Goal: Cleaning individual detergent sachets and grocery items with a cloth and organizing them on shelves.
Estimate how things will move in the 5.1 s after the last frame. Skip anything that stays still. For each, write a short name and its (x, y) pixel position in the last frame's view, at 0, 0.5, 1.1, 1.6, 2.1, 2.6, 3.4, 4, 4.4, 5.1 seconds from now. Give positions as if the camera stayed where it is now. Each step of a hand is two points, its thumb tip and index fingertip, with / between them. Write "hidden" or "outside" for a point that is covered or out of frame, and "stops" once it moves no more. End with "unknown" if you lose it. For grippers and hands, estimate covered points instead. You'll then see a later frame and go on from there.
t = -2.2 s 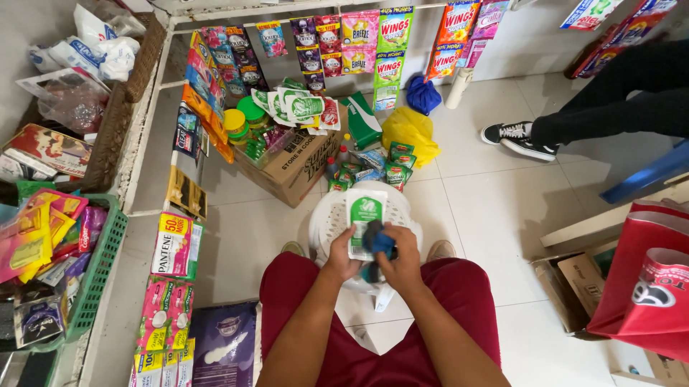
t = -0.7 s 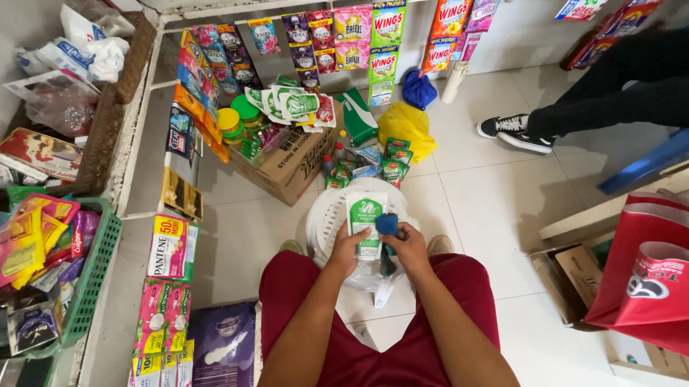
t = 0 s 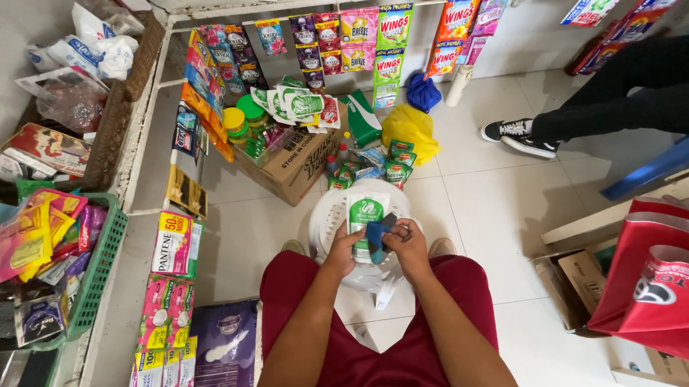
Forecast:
green and white Silver Swan pouch: (366, 223) (372, 225) (376, 234) (377, 234) (379, 234) (381, 233) (358, 220) (362, 220) (350, 215) (348, 216)
blue and dark cleaning cloth: (379, 235) (385, 238) (393, 236) (400, 234) (403, 229) (418, 214) (383, 237) (382, 243) (381, 243) (386, 223)
left hand: (364, 231)/(361, 217) (372, 236)/(371, 221) (379, 242)/(378, 226) (383, 244)/(381, 230) (384, 246)/(383, 230) (379, 243)/(378, 226) (354, 227)/(352, 212) (360, 227)/(358, 211) (348, 220)/(345, 204) (347, 222)/(341, 207)
right hand: (382, 236)/(395, 223) (386, 239)/(390, 227) (395, 234)/(399, 226) (403, 229)/(406, 222) (407, 226)/(410, 221) (421, 216)/(424, 210) (381, 241)/(383, 242) (379, 249)/(380, 246) (381, 249)/(380, 246) (389, 238)/(390, 212)

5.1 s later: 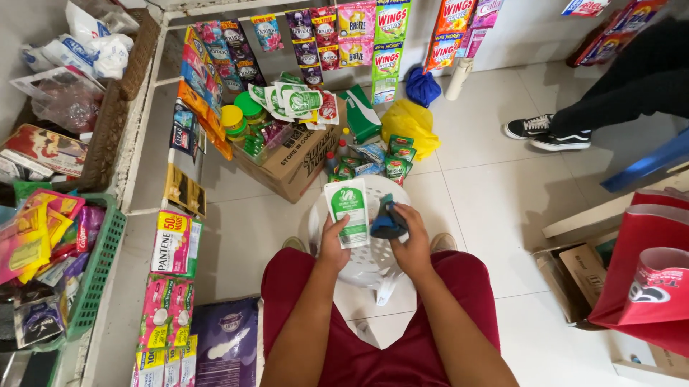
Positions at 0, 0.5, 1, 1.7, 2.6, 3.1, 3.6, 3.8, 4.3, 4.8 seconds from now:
green and white Silver Swan pouch: (349, 213) (359, 201) (343, 146) hidden hidden hidden hidden hidden hidden hidden
blue and dark cleaning cloth: (388, 220) (377, 196) stops
left hand: (348, 219)/(342, 204) (353, 210)/(347, 190) (339, 153)/(334, 139) unknown
right hand: (391, 235)/(392, 210) (355, 222)/(363, 204) (351, 167)/(351, 158) unknown

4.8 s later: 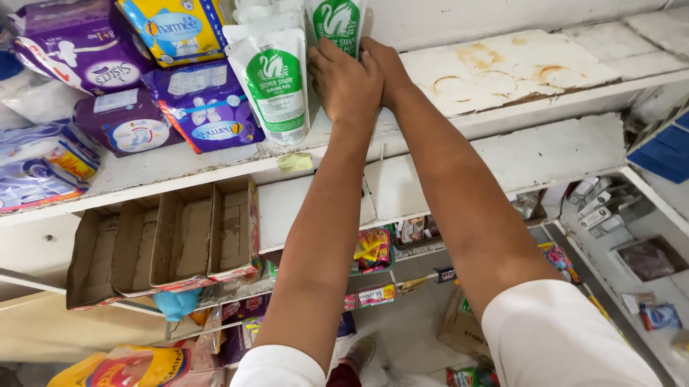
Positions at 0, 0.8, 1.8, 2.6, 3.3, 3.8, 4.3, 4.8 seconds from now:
small bunch of green and white sachets: (584, 352) (584, 352) (584, 352) (584, 352) (584, 352) (584, 347) (569, 323) outside
left hand: (363, 55)/(324, 44) (495, 355)/(507, 332) outside (518, 372)/(540, 350) (516, 371)/(530, 358) (517, 370)/(530, 359) (518, 367)/(530, 357) outside
right hand: (360, 62)/(356, 58) (505, 372)/(553, 364) outside outside/(555, 371) (555, 325)/(554, 302) (563, 324)/(558, 317) (577, 340)/(567, 336) outside

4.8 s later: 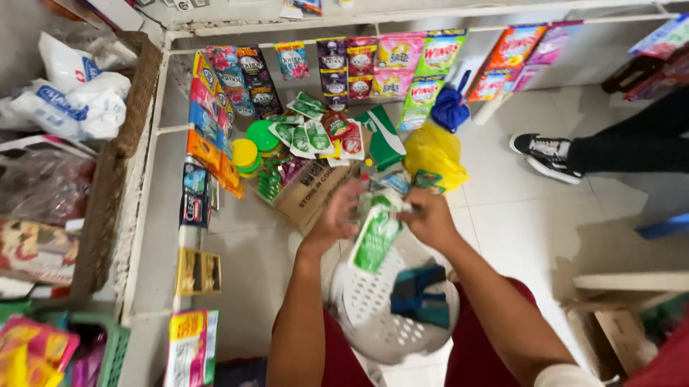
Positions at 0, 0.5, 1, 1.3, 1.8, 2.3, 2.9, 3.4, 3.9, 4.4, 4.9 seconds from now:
blue and dark cleaning cloth: (421, 296) (421, 296) (421, 296) (433, 290) (435, 292) (438, 298) (435, 295) (420, 292) stops
small bunch of green and white sachets: (376, 233) (385, 314) (387, 320) (391, 321) (393, 326) (395, 325) (400, 334) (398, 333) (401, 340) (398, 332) (399, 334)
left hand: (366, 229)/(356, 185) (378, 295)/(361, 273) (377, 292)/(359, 275) (375, 292)/(358, 276) (375, 287)/(357, 278) (372, 286)/(357, 283) (376, 293)/(361, 287) (374, 292)/(362, 292) (373, 291)/(366, 294) (368, 285)/(360, 288) (369, 286)/(361, 289)
right hand: (398, 217)/(402, 212) (384, 285)/(393, 275) (387, 279)/(400, 266) (404, 278)/(411, 265) (403, 298)/(409, 276) (405, 312)/(406, 281) (416, 307)/(419, 290) (403, 298)/(409, 285) (400, 302)/(405, 290) stops

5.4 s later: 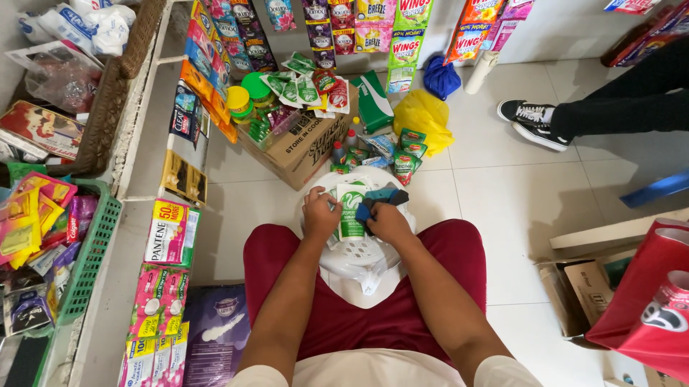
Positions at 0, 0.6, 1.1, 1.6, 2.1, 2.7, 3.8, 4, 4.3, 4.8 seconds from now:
blue and dark cleaning cloth: (379, 201) (378, 203) (377, 198) (369, 199) (367, 197) (367, 191) (327, 138) stops
small bunch of green and white sachets: (351, 212) (351, 213) (352, 213) (350, 213) (349, 212) (350, 208) (318, 166) stops
large bunch of green and white sachets: (298, 88) (298, 88) (298, 88) (298, 88) (298, 88) (298, 88) (298, 88) (298, 88) (281, 92) (268, 86)
left hand: (341, 205)/(335, 205) (339, 205)/(335, 206) (339, 205)/(335, 206) (339, 206)/(336, 207) (339, 205)/(335, 206) (338, 200)/(334, 201) (311, 125)/(297, 118) (301, 115)/(286, 103) (291, 112)/(277, 100) (287, 103)/(275, 99)
right hand: (369, 222)/(374, 217) (373, 204)/(377, 202) (381, 190)/(384, 192) (384, 188)/(384, 194) (383, 188)/(383, 195) (380, 183)/(381, 190) (323, 123)/(323, 101) (316, 128)/(311, 95) (307, 127)/(284, 93) (294, 109)/(289, 100)

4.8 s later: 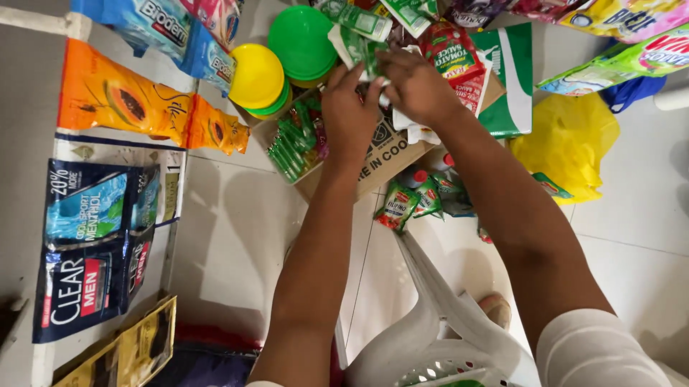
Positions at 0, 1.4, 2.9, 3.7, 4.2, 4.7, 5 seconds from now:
large bunch of green and white sachets: (364, 54) outside (440, 280) (432, 282) (445, 268) stops
green and white sachet: (347, 45) hidden (522, 383) (484, 355) (491, 374) (488, 360) (485, 359)
left hand: (382, 80)/(363, 63) (461, 229)/(442, 230) (442, 261)/(449, 244) (423, 240)/(426, 229) stops
right hand: (387, 85)/(383, 65) outside (433, 262)/(440, 240) (441, 281)/(447, 264) (475, 277)/(490, 267) (473, 266)/(487, 257) (483, 265)/(499, 255)

